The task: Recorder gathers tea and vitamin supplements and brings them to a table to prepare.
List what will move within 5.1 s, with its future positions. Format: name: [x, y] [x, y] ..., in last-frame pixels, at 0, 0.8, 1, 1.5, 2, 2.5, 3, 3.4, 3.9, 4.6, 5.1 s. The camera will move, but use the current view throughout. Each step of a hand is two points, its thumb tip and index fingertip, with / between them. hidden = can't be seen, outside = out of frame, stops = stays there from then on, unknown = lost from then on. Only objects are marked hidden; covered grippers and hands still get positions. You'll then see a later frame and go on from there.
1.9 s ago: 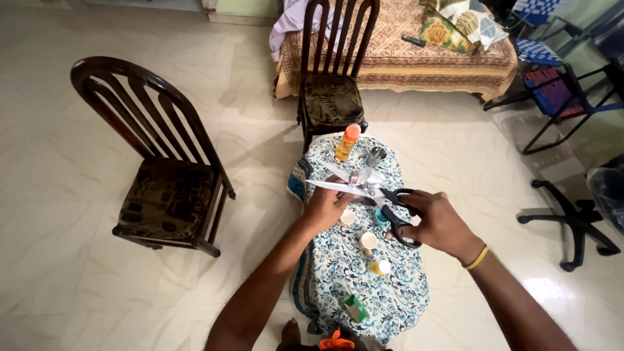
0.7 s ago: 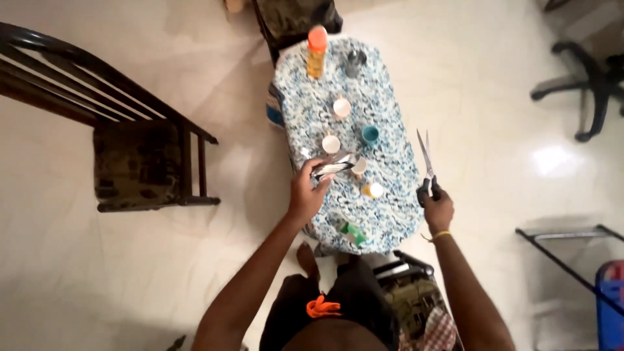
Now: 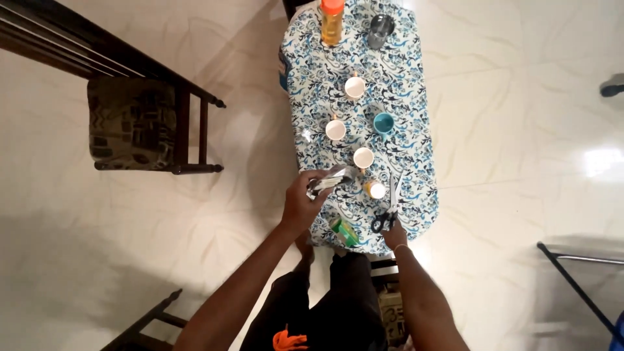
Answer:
silver foil pouch: [331, 178] [332, 189] [324, 182] [319, 158] [319, 160] [325, 168] [298, 169] [317, 194] [323, 188] [328, 178] [310, 187]
white tea bag with yellow-green tag: hidden hidden hidden [330, 154] [371, 143] [394, 169] [387, 204] [387, 216] [380, 188] [375, 176] [341, 191]
left hand: [331, 189]/[322, 175] [327, 197]/[328, 174] [321, 190]/[319, 164] [321, 172]/[307, 142] [324, 176]/[312, 146] [321, 185]/[310, 158] [299, 180]/[290, 164] [314, 202]/[308, 191] [319, 196]/[314, 186] [322, 186]/[319, 175] [302, 193]/[300, 183]
right hand: [381, 229]/[394, 216] [350, 200]/[345, 184] [339, 199]/[335, 181] [336, 165]/[338, 153] [392, 146]/[391, 144] [400, 173]/[412, 152] [376, 216]/[382, 198] [378, 219]/[383, 217] [374, 198]/[383, 184] [374, 182]/[377, 170] [344, 193]/[347, 186]

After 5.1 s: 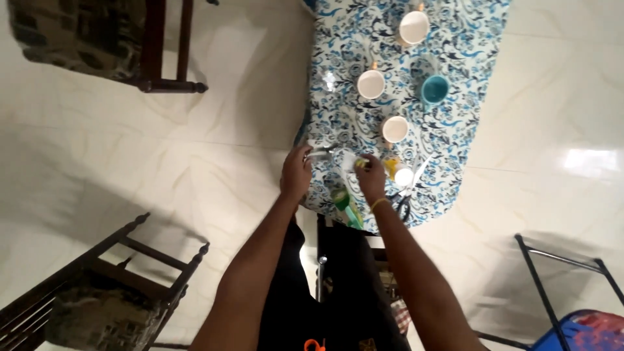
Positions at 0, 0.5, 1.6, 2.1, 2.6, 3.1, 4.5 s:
silver foil pouch: [322, 154] [321, 174] [352, 187] [372, 183] [372, 188] [379, 184] [384, 197]
white tea bag with yellow-green tag: [354, 162] [350, 148] [350, 148] [350, 148] [350, 148] hidden hidden
bunch of white tea bags: hidden hidden hidden [325, 158] [343, 146] [344, 142] [346, 147]
left hand: [310, 159]/[310, 147] [304, 180]/[303, 166] [338, 192]/[340, 186] [324, 159]/[323, 157] [343, 151]/[338, 148] [345, 152]/[339, 126] [344, 218]/[354, 198]
right hand: [358, 165]/[362, 157] [340, 178]/[349, 154] [348, 196]/[350, 181] [371, 196]/[378, 191] [372, 199]/[377, 195] [373, 192]/[392, 184] [386, 204]/[395, 207]

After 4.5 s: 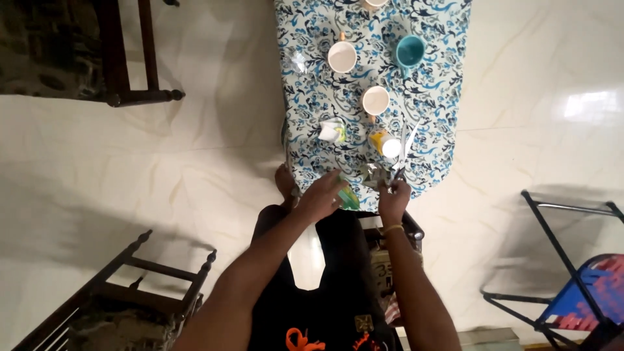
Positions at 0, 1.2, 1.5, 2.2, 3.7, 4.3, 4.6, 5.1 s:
silver foil pouch: [377, 176] [351, 227] [374, 219] [400, 225] [350, 248] [375, 218] [383, 212] [342, 207]
green Lipton tea box: [346, 195] [336, 225] [339, 239] [342, 244] [336, 234] [368, 209] [377, 203] [341, 195]
left hand: [339, 204]/[346, 182] [326, 191]/[333, 183] [328, 240]/[316, 200] [320, 239]/[330, 212] [287, 243]/[310, 210] [326, 268]/[327, 211] [345, 268]/[349, 219] [333, 223]/[316, 187]
right hand: [380, 183]/[390, 185] [340, 246]/[358, 214] [355, 233]/[375, 206] [375, 237]/[401, 211] [352, 269]/[375, 230] [381, 221]/[412, 203] [388, 200]/[439, 193] [351, 229]/[376, 179]

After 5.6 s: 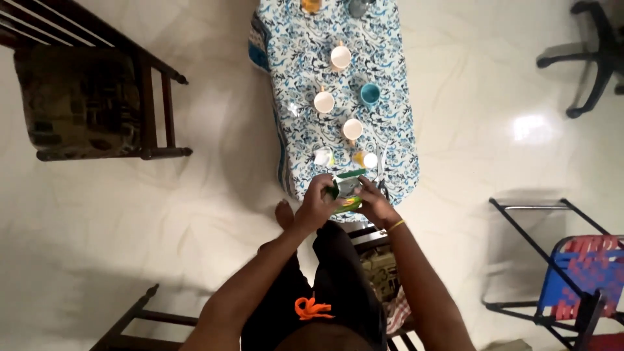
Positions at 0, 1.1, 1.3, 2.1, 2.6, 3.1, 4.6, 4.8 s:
green Lipton tea box: [347, 191] [365, 188] [363, 184] [363, 182] [363, 183] [357, 186] [334, 183] [334, 183]
left hand: [343, 200]/[332, 185] [350, 193]/[358, 178] [348, 194]/[357, 181] [350, 192]/[355, 180] [351, 195]/[356, 183] [349, 205]/[351, 192] [308, 141]/[299, 124] [294, 117]/[294, 98]
right hand: [359, 187]/[355, 175] [375, 189]/[371, 162] [373, 187]/[369, 161] [371, 184]/[370, 159] [373, 184]/[372, 159] [369, 182]/[363, 167] [349, 182]/[350, 171] [350, 180]/[350, 170]

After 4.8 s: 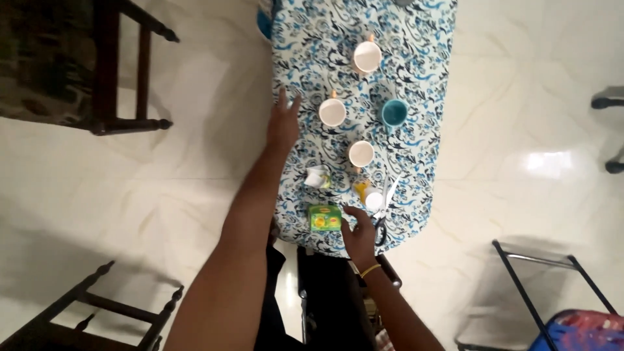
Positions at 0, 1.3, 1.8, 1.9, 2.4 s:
small silver foil scrap: [293, 98] [50, 256] outside outside outside
left hand: [292, 121]/[297, 98] outside outside outside outside
right hand: [344, 220]/[346, 208] [16, 264]/[32, 257] outside outside outside

